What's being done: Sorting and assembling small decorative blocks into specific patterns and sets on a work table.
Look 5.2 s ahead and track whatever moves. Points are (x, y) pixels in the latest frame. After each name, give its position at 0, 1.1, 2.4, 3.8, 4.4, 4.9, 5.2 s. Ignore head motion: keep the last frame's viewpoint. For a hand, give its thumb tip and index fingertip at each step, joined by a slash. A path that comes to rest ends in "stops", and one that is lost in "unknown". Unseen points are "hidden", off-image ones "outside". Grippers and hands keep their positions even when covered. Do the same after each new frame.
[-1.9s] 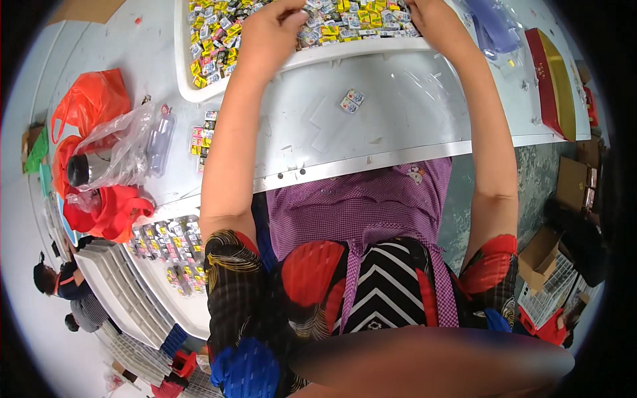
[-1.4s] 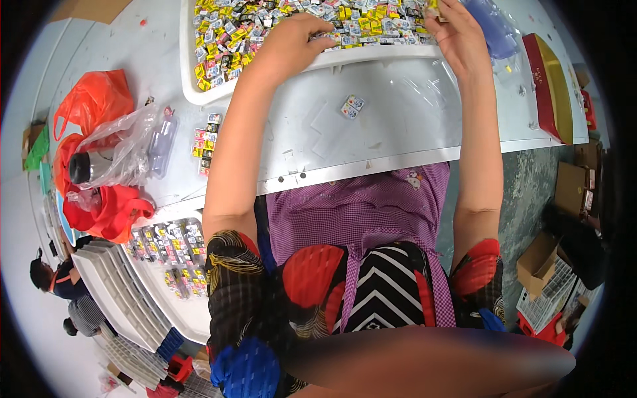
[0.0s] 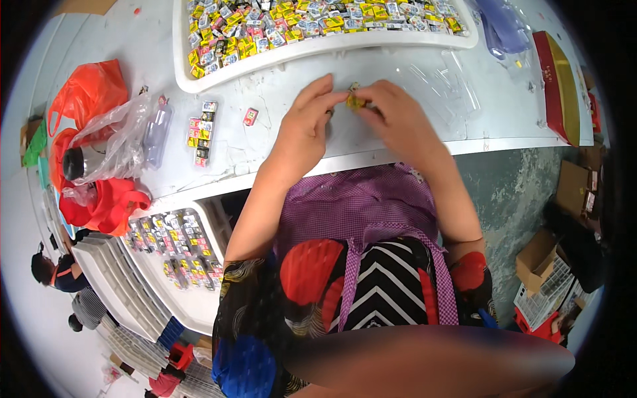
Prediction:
small yellow and black block: hidden (398, 102) (341, 118) stops
small yellow block: hidden hidden hidden (215, 26) (292, 123) hidden hidden
small pink block: hidden hidden hidden (353, 120) (337, 124) (338, 132) (335, 131)
small pink block: hidden hidden hidden hidden (299, 133) (313, 137) (320, 139)
left hand: (326, 116)/(338, 95) (334, 128)/(346, 113) (306, 94)/(309, 86) (223, 31)/(221, 24) (298, 125)/(301, 114) (327, 141)/(327, 132) (327, 145)/(323, 140)
right hand: (362, 108)/(360, 93) (406, 94)/(392, 83) outside (358, 124)/(359, 121) (341, 129)/(351, 124) (345, 131)/(349, 124) (351, 134)/(350, 125)

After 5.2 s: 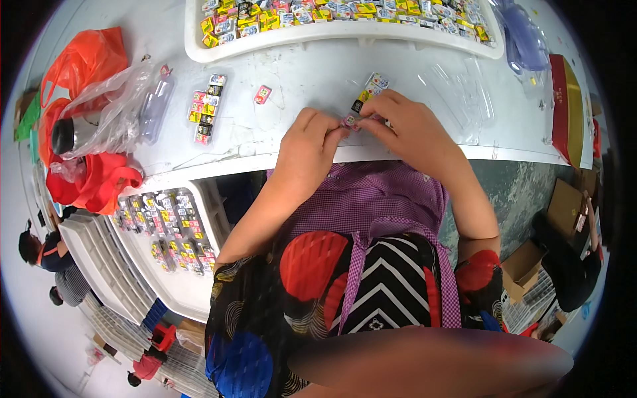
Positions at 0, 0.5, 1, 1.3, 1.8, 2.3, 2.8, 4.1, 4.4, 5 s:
small yellow block: hidden hidden hidden (316, 122) (309, 117) (311, 114) (314, 110) (385, 57) (371, 60) (348, 101)
small pink block: (339, 127) (351, 132) (352, 130) (346, 133) stops
small pink block: hidden hidden (413, 103) (407, 112) (363, 121) (357, 125) (351, 128) stops
left hand: (339, 133)/(335, 128) (343, 137)/(344, 130) (335, 126)/(337, 119) (318, 128)/(322, 111) (304, 124)/(305, 108) unknown
right hand: (366, 124)/(366, 115) (380, 120)/(378, 109) (416, 99)/(405, 88) (411, 108)/(407, 88) (364, 126)/(360, 111) (341, 143)/(327, 136) (388, 99)/(379, 72) (396, 63)/(391, 20) (400, 67)/(400, 32) (394, 76)/(386, 49)

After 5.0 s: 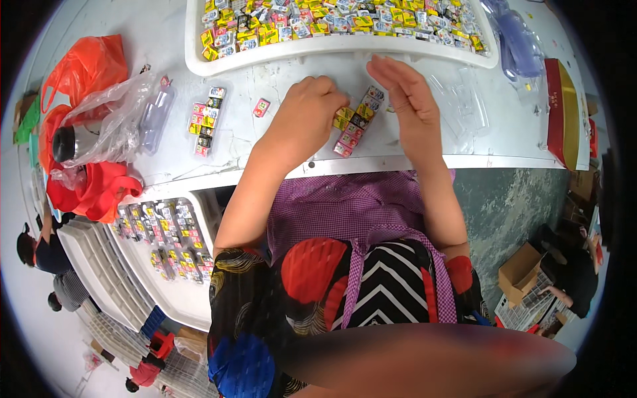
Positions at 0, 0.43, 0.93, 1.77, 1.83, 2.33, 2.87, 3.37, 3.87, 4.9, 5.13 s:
clear blister pack with colorful blocks: (356, 120) (356, 120) (348, 118) (326, 124) (326, 122) (329, 121) (340, 120) (245, 120) (200, 120) stops
empty clear blister pack: hidden hidden hidden hidden hidden hidden hidden hidden hidden (388, 106) (340, 118)
small yellow block: (344, 112) hidden hidden hidden hidden hidden (330, 110) hidden hidden hidden hidden
left hand: (333, 110)/(344, 100) (334, 130)/(348, 112) (344, 141)/(347, 105) (325, 145)/(317, 89) (325, 145)/(319, 89) (329, 142)/(320, 85) (322, 97)/(325, 83) (220, 102)/(220, 104) (195, 102)/(190, 95) (357, 119)/(364, 84) (307, 111)/(300, 75)
right hand: (390, 88)/(382, 61) (400, 90)/(387, 66) (410, 113)/(400, 88) (336, 107)/(312, 80) (338, 107)/(315, 79) (336, 123)/(334, 85) (383, 112)/(376, 69) (387, 111)/(375, 77) (377, 113)/(373, 85) (410, 103)/(417, 91) (417, 34)/(431, 12)

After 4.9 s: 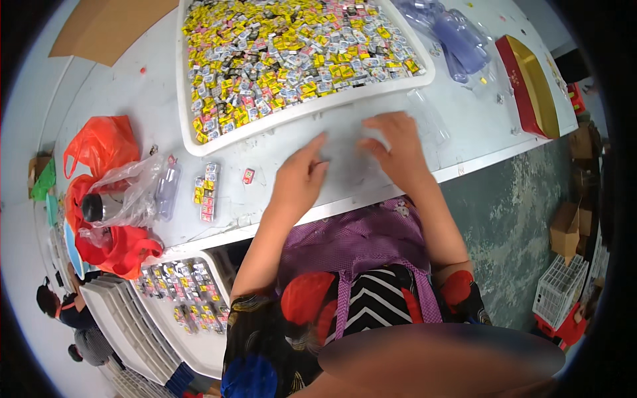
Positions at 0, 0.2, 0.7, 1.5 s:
empty clear blister pack: (346, 151) (309, 172) stops
left hand: (327, 169)/(324, 137) (284, 172)/(271, 143) (271, 82)/(250, 64) (241, 69)/(237, 70)
right hand: (367, 141)/(368, 129) (356, 78)/(362, 53) (305, 59)/(311, 33) (353, 57)/(355, 49)

